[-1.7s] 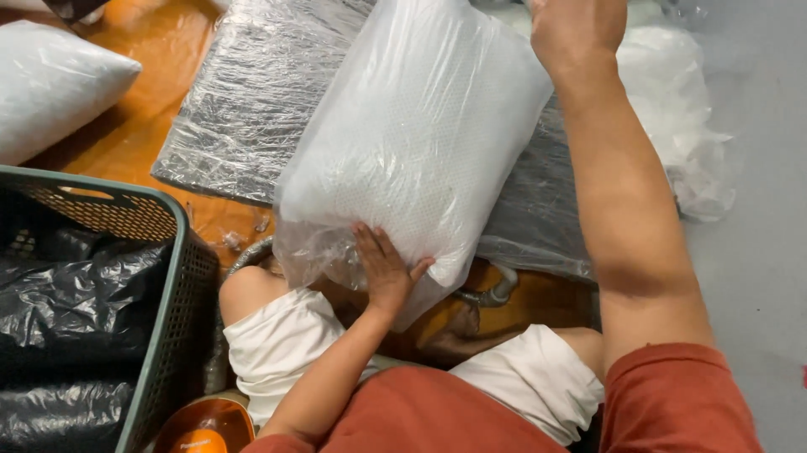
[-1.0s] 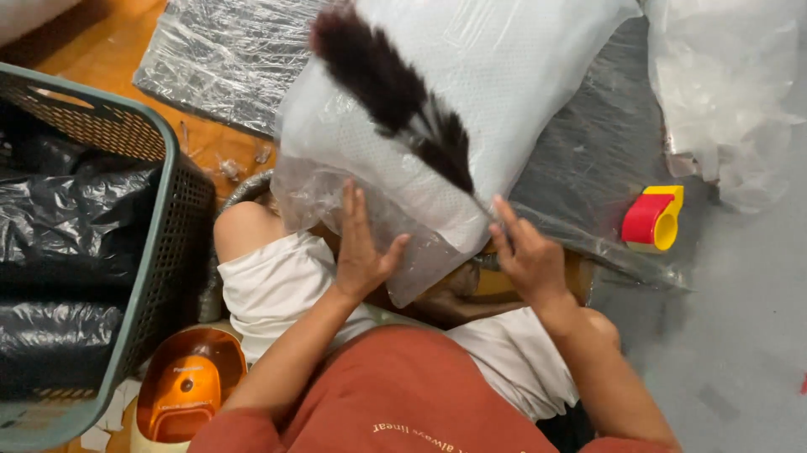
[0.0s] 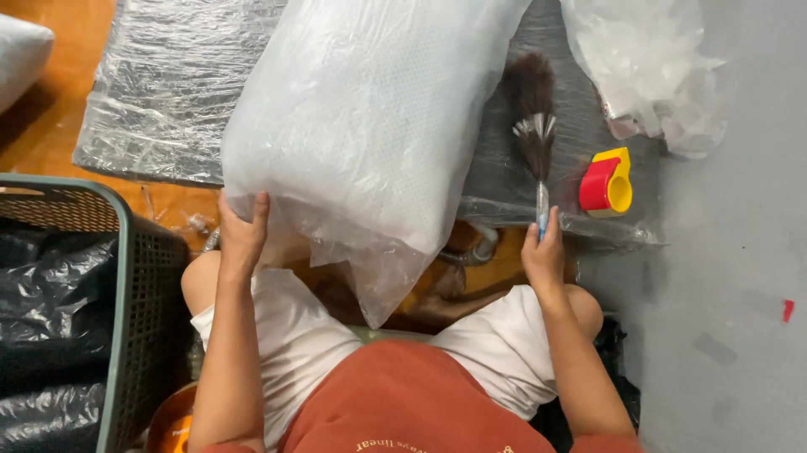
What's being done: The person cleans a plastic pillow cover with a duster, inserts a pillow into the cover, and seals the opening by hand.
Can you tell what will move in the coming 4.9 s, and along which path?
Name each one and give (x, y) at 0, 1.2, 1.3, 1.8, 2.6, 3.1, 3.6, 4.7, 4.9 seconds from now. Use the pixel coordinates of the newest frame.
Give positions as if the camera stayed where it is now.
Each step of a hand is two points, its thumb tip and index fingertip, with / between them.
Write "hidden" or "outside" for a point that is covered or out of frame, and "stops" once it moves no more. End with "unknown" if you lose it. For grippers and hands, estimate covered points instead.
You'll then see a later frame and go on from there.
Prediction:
white pillow in clear plastic cover: (366, 120) (406, 75) (408, 82) (378, 100) (378, 107) (380, 111) (378, 117) (381, 94) (379, 107)
dark feather duster: (535, 136) (544, 152) (544, 152) (544, 152) (538, 139) (369, 249) (447, 103) (311, 173) (319, 88)
left hand: (269, 188)/(226, 183) (316, 196)/(336, 211) (309, 207)/(334, 220) (311, 218)/(303, 209) (398, 278)/(408, 257) (397, 296)/(394, 267) (419, 310)/(384, 270) (412, 224)/(361, 177) (413, 224)/(359, 179)
right hand: (532, 226)/(556, 206) (355, 214)/(351, 149) (354, 212)/(340, 155) (332, 283)/(324, 249) (539, 217)/(553, 208) (475, 262)/(464, 237) (506, 212)/(504, 188) (416, 168)/(393, 139) (431, 88)/(414, 65)

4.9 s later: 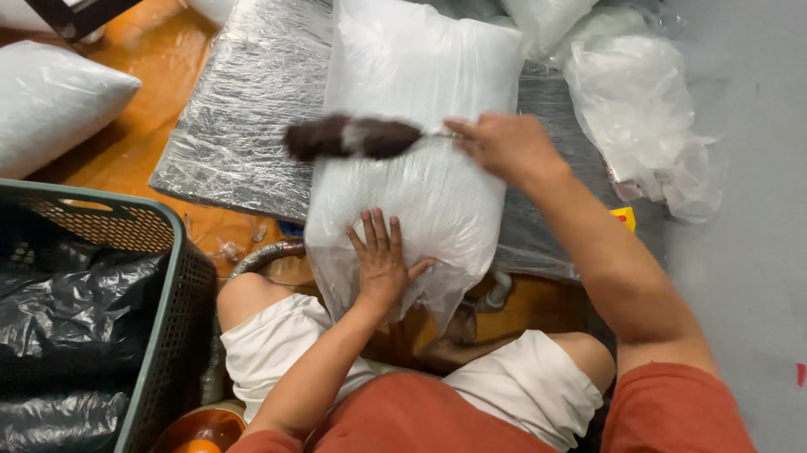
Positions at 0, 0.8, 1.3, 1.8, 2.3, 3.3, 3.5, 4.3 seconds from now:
white pillow in clear plastic cover: (414, 157) (410, 153) (415, 159) (413, 155) (415, 159) (411, 176) (409, 167) (383, 155)
dark feather duster: (372, 137) (416, 89) (416, 284) (508, 161) (380, 137) (550, 174) stops
left hand: (435, 261)/(393, 215) (427, 264)/(390, 217) (268, 257)/(268, 242) (340, 236)/(313, 237) (346, 236)/(334, 237) (371, 252)/(333, 246) (408, 270)/(368, 256) (299, 213)/(288, 216)
right hand: (462, 143)/(449, 125) (494, 152)/(492, 131) (507, 313)/(498, 290) (515, 262)/(522, 238) (465, 206)/(458, 180) (468, 278)/(485, 266) (408, 294)/(411, 295) (546, 253)/(573, 242)

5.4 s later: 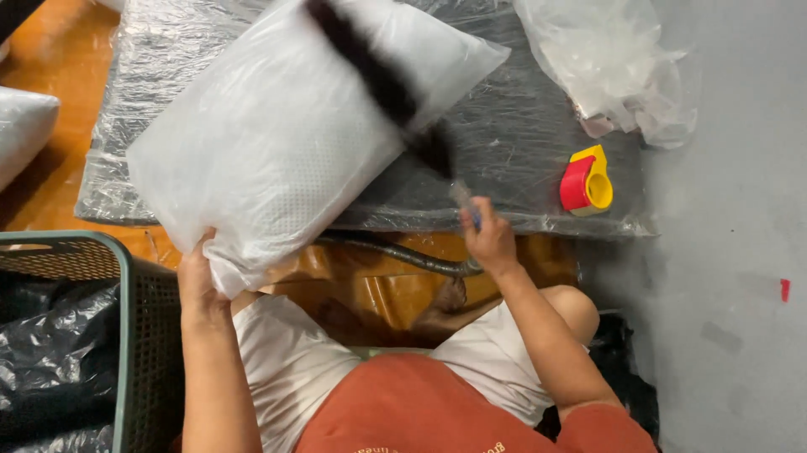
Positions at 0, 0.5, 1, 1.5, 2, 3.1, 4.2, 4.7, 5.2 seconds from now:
white pillow in clear plastic cover: (296, 132) (304, 133) (307, 132) (315, 146) (323, 147) (325, 147) (328, 130) (339, 104) (341, 138)
dark feather duster: (403, 113) (442, 82) (416, 15) outside outside (347, 144) (524, 132) (478, 106) (400, 141)
left hand: (216, 217)/(215, 221) (240, 241)/(232, 238) (235, 244)/(233, 240) (304, 267)/(287, 257) (323, 276)/(313, 267) (324, 273)/(303, 266) (341, 237)/(329, 223) (366, 201)/(350, 192) (339, 256)/(316, 251)
right hand: (469, 208)/(477, 205) (527, 150)/(534, 154) (448, 79)/(458, 53) (363, 45)/(368, 16) (462, 47)/(472, 37) (436, 215)/(435, 196) (535, 202)/(547, 200) (506, 209)/(510, 203) (462, 236)/(463, 219)

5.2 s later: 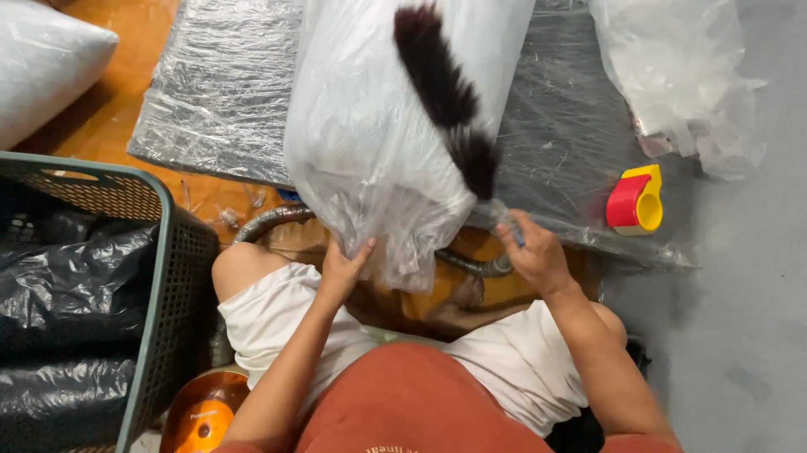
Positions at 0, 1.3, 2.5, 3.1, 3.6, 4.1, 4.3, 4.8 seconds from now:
white pillow in clear plastic cover: (397, 113) (414, 76) (414, 97) (409, 123) (414, 113) (408, 111) (409, 112) (407, 118)
dark feather duster: (460, 126) (534, 111) (293, 135) (420, 167) (390, 256) (535, 54) (479, 47) (579, 120)
left hand: (377, 233)/(351, 224) (444, 199)/(358, 181) (368, 227)/(397, 225) (388, 239)/(376, 240) (394, 271)/(381, 259) (408, 262)/(384, 253) (410, 261)/(384, 252) (410, 245)/(381, 241)
right hand: (503, 233)/(507, 217) (433, 211)/(456, 205) (379, 266)/(397, 259) (497, 253)/(503, 242) (482, 280)/(483, 262) (556, 151)/(566, 149) (535, 158)/(544, 148) (578, 194)/(592, 188)

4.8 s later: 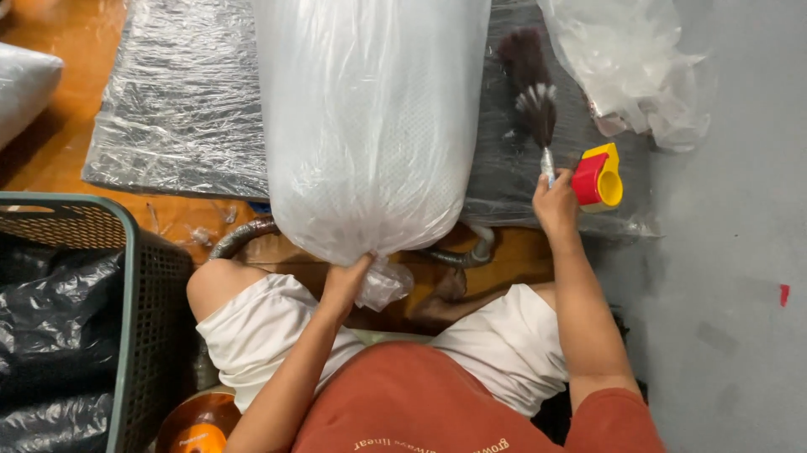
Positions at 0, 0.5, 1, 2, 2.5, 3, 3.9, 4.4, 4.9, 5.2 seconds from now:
white pillow in clear plastic cover: (368, 120) (377, 106) (378, 159) (370, 169) (376, 172) (376, 177) (387, 165) (430, 147) (428, 151) (430, 156)
dark feather duster: (537, 107) (521, 128) (521, 128) (521, 128) (521, 128) (521, 128) (521, 128) hidden hidden hidden
left hand: (384, 244)/(356, 244) (395, 198)/(375, 198) (333, 257)/(337, 257) (367, 292)/(364, 269) (333, 266)/(308, 249) (282, 250)/(292, 243) (354, 246)/(349, 238) (417, 238)/(392, 220) (412, 242)/(380, 217) (402, 239)/(385, 229)
right hand: (544, 179)/(557, 172) (429, 199)/(429, 197) (398, 244)/(398, 241) (412, 302)/(420, 266) (452, 245)/(441, 233) (477, 271)/(459, 257) (420, 222)/(456, 204) (443, 202)/(479, 179) (420, 247)/(430, 234) (419, 261)/(428, 242)

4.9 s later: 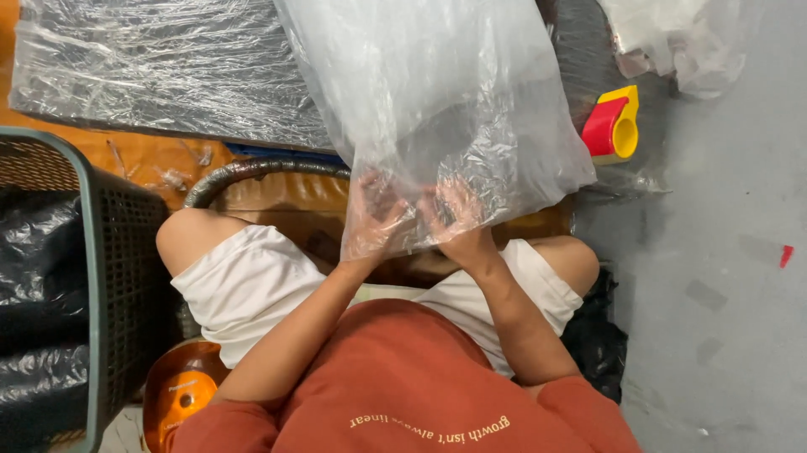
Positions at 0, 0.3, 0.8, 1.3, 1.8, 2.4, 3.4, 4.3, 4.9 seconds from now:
white pillow in clear plastic cover: (429, 88) (431, 95) (428, 100) (433, 102) (437, 106) stops
left hand: (407, 194)/(372, 165) (396, 191)/(377, 179) (382, 192)/(365, 184) (374, 207)/(360, 186) (387, 184)/(362, 173) (388, 195)/(368, 180) (387, 193)/(366, 181) (389, 205)/(357, 184) (371, 216)/(368, 197)
right hand: (416, 200)/(428, 186) (415, 215)/(425, 195) (417, 220)/(423, 217) (464, 226)/(465, 224) (482, 192)/(490, 184) (447, 220)/(456, 210) (412, 294)/(411, 252) (404, 251)/(409, 213) (404, 245)/(409, 209)

